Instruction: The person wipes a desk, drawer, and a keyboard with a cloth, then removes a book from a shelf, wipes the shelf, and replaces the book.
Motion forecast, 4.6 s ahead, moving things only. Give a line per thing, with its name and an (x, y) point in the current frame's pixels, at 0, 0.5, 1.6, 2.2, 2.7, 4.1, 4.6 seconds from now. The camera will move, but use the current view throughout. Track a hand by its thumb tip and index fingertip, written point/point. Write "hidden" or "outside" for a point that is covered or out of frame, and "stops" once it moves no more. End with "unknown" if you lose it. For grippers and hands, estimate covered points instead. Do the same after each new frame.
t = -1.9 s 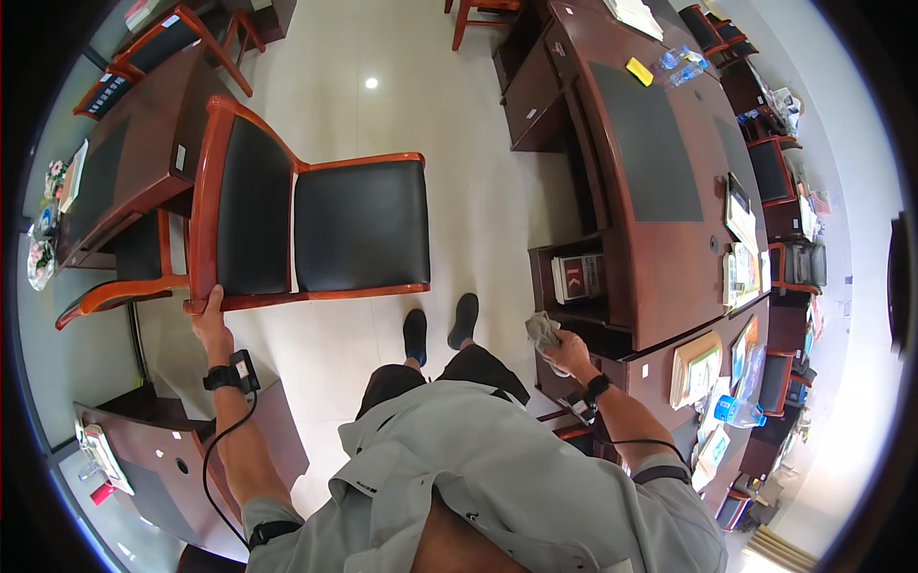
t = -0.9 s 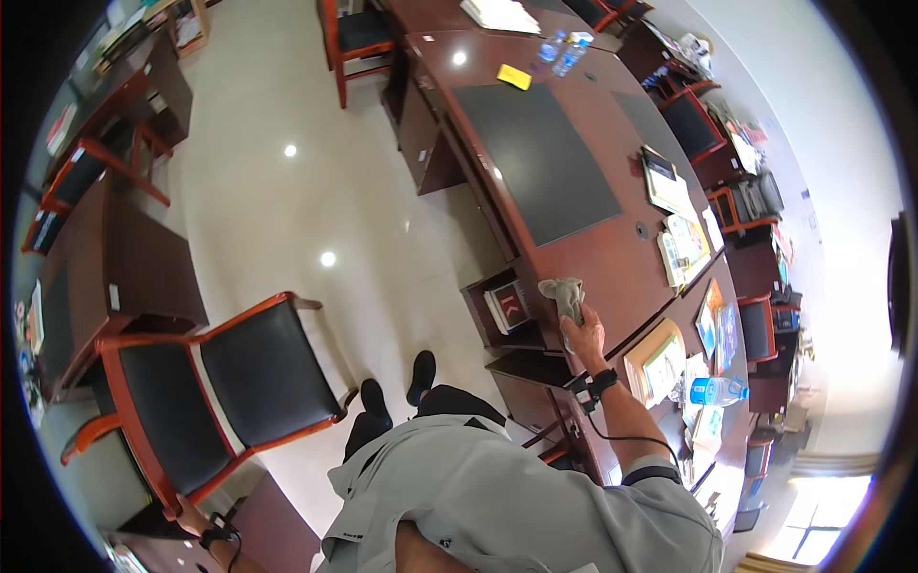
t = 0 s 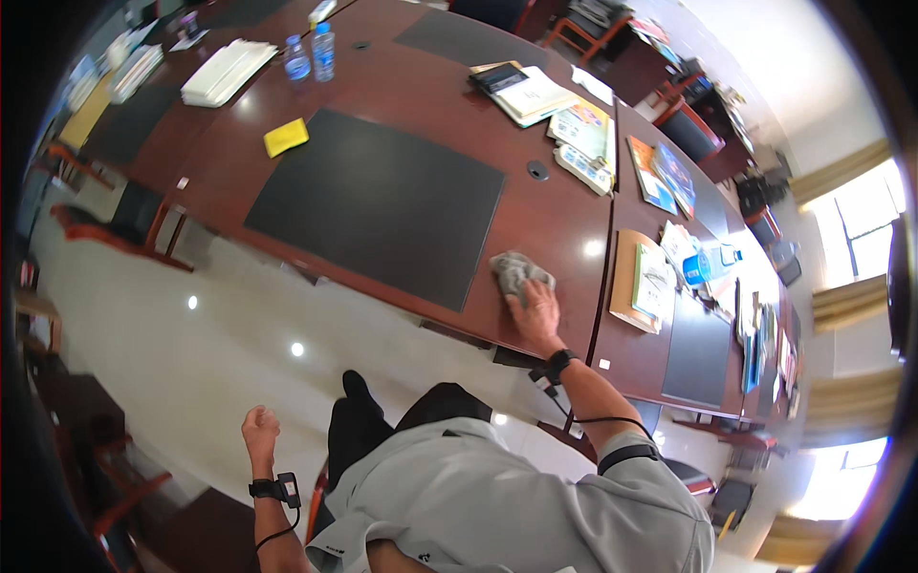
gray cloth: (518, 274) (563, 200) (300, 361) (285, 299) (244, 246) (240, 237) (250, 237)
left hand: (269, 413)/(264, 406) (244, 288)/(238, 267) (203, 281)/(210, 267) (193, 224)/(196, 207) (200, 208)/(193, 194) (203, 200)/(197, 191) (206, 202)/(200, 196)
right hand: (512, 298)/(525, 280) (555, 214)/(566, 211) (301, 363)/(300, 366) (278, 300)/(299, 296) (232, 252)/(244, 245) (240, 247)/(242, 237) (252, 250)/(248, 241)

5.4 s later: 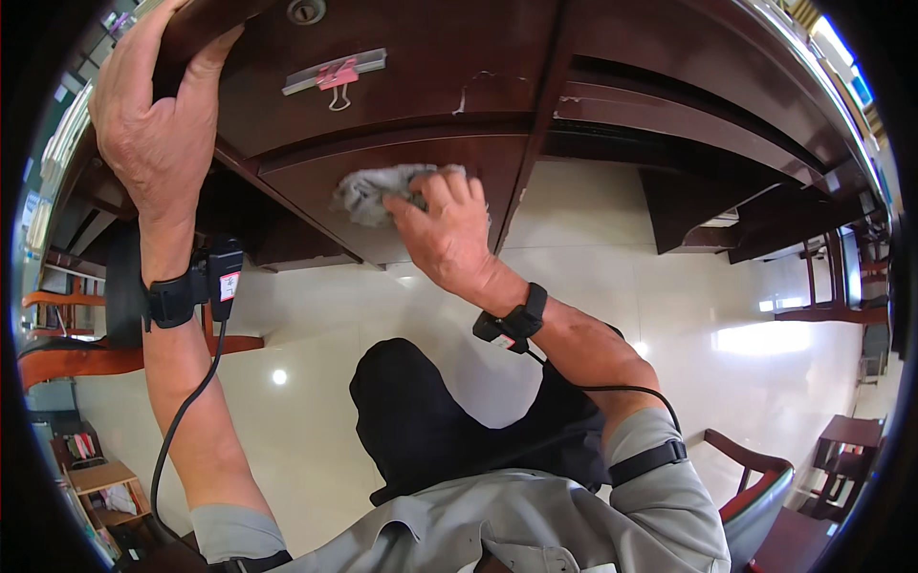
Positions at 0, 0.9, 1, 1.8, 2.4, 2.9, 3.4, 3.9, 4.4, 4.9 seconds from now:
gray cloth: (382, 192) (482, 257) (502, 242) (551, 178) (581, 113) (521, 213) (657, 108) (456, 118) (463, 48) (228, 224)
brown wooden cabinet door: (402, 201) (402, 201) (402, 201) (397, 191) (401, 204) (396, 200) (393, 200) (371, 203) (419, 242) (419, 242)
left hand: (226, 26)/outside (212, 33)/outside (220, 28)/outside (487, 217)/(473, 223) (480, 245)/(468, 253) (480, 236)/(468, 244) (487, 227)/(473, 236) (471, 236)/(464, 230) (130, 133)/(103, 104) (145, 105)/(122, 76)
right hand: (408, 221)/(392, 200) (492, 238)/(491, 235) (512, 223)/(508, 219) (559, 169)/(566, 148) (594, 125)/(611, 97) (535, 204)/(534, 184) (666, 129)/(688, 109) (432, 166)/(412, 137) (515, 83)/(487, 25) (213, 160)/(190, 136)

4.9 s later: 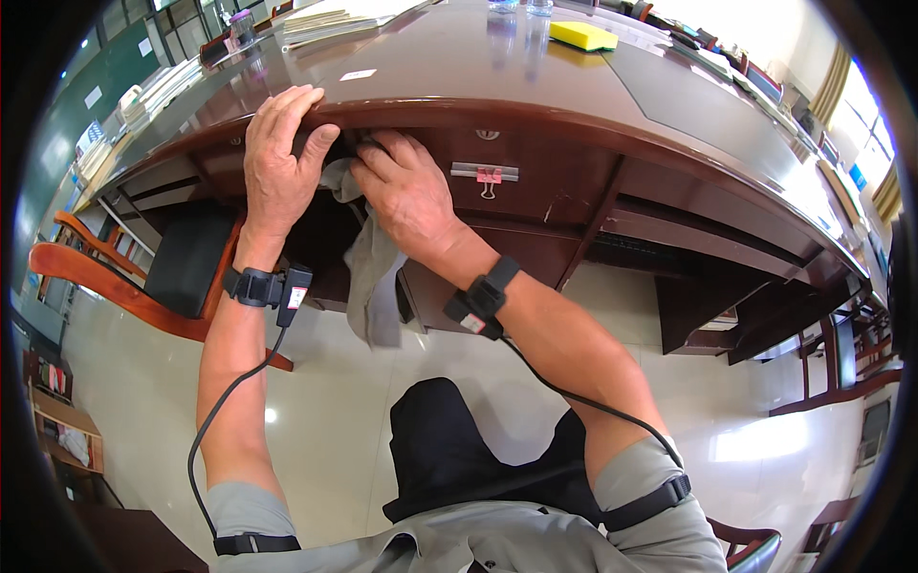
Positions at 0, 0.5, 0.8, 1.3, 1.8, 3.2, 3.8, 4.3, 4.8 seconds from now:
gray cloth: (366, 244) (412, 247) (452, 266) (441, 236) (363, 197) (561, 168) (547, 256) (690, 213) (612, 179)
brown wooden cabinet door: (509, 265) (509, 265) (509, 265) (509, 265) (509, 265) (509, 265) (509, 265) (466, 272) (458, 304)
left hand: (337, 126)/(317, 89) (415, 294)/(395, 250) (424, 287)/(433, 262) (421, 234)/(408, 183) (368, 121)/(356, 82) (355, 120)/(340, 84) (434, 218)/(438, 203) (531, 301)/(511, 308) (498, 364)/(481, 367)
right hand: (368, 193)/(357, 168) (435, 217)/(437, 187) (503, 229)/(513, 184) (424, 253)/(454, 191) (380, 160)/(368, 189) (570, 200)/(594, 164) (554, 285)/(565, 252) (693, 237)/(712, 204) (620, 212)/(641, 171)

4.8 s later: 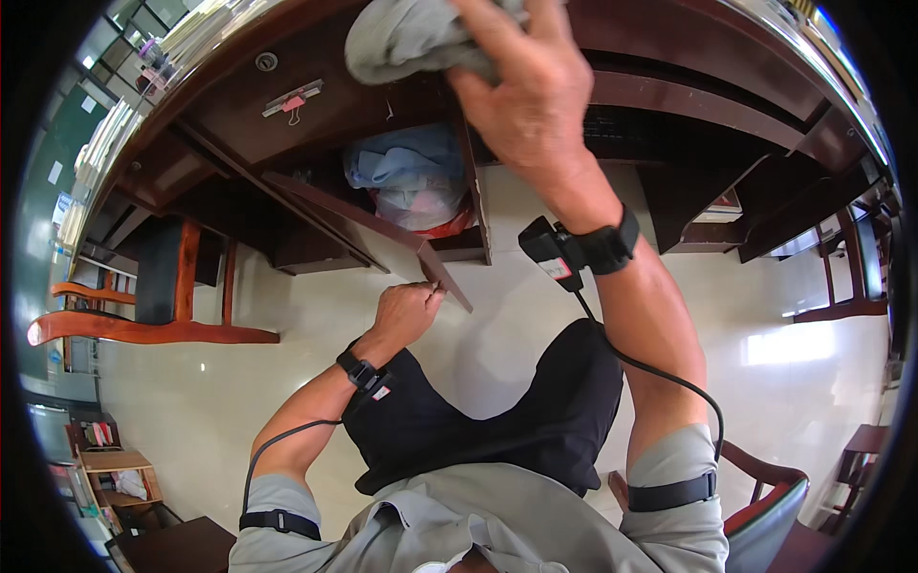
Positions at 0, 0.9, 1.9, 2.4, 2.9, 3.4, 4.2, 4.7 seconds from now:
gray cloth: (416, 36) (429, 192) (341, 169) (276, 230) (280, 247) (311, 215) (298, 305) (413, 330)
brown wooden cabinet door: (373, 238) (354, 262) (375, 247) (367, 259) (367, 274) (341, 280) (316, 268) (330, 287)
left hand: (439, 294)/(425, 299) (416, 324)/(410, 324) (430, 316)/(422, 322) (408, 337)/(405, 336) (391, 347)/(388, 350) (374, 352)/(376, 351) (360, 358)/(360, 349) (349, 357)/(351, 349)
right hand: (462, 72)/(445, 8) (447, 206)/(426, 174) (361, 183)/(354, 144) (303, 217)/(277, 194) (307, 243)/(287, 223) (323, 226)/(320, 216) (335, 315)/(320, 252) (412, 334)/(409, 329)

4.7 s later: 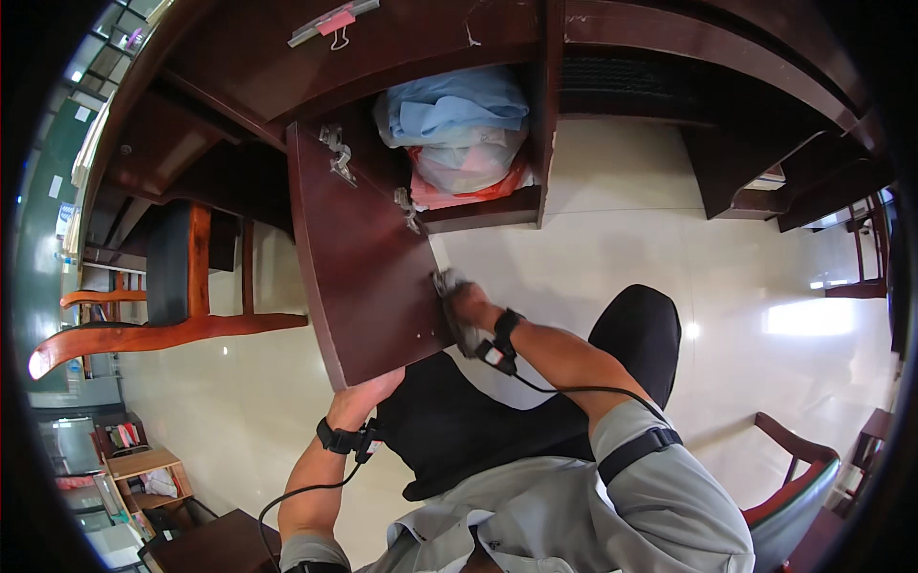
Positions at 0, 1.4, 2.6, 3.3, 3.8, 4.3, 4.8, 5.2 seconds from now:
gray cloth: (456, 304) (441, 256) (562, 186) outside (508, 61) outside (854, 112) outside
brown wooden cabinet door: (370, 265) (376, 263) (427, 207) (442, 163) stops
left hand: (397, 343)/(398, 333) (400, 356)/(398, 342) (496, 283)/(485, 287) (523, 181)/(515, 191) (509, 173)/(495, 170) unknown
right hand: (456, 309)/(452, 303) (436, 267)/(437, 264) (564, 200)/(550, 178) (608, 54)/outside (544, 95)/(519, 27) (729, 17)/outside unknown

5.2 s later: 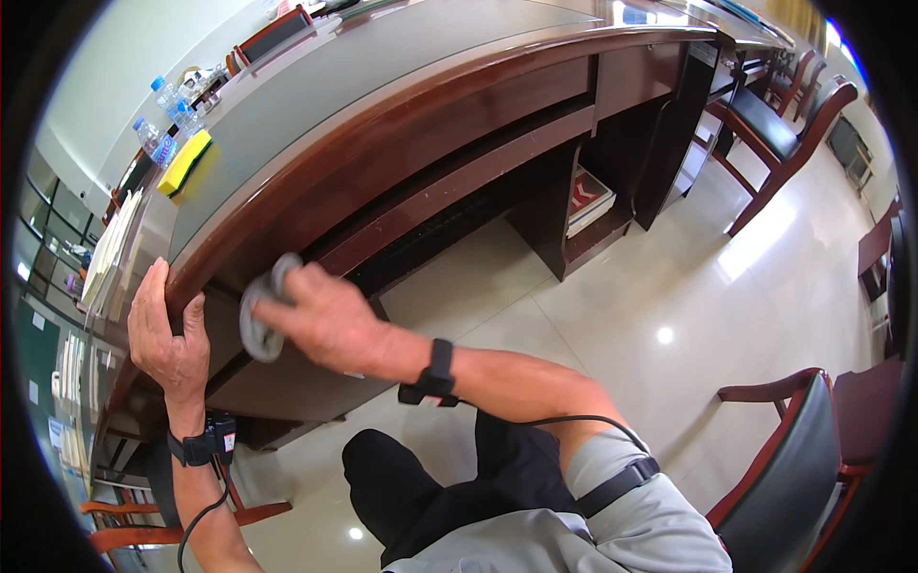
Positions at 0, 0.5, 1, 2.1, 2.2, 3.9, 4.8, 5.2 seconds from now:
gray cloth: (265, 308) (575, 131) (302, 353) (323, 324) (331, 326) (568, 233) (608, 339) (604, 347)
black keyboard: (438, 229) (438, 229) (438, 229) (438, 229) (438, 229) (438, 229) (439, 210) (445, 211)
right hand: (302, 316)/(269, 300) (580, 146)/(587, 116) (338, 359)/(320, 326) (304, 299)/(302, 287) (296, 288)/(293, 275) (561, 213)/(561, 217) (616, 322)/(608, 322) (612, 332)/(605, 332)

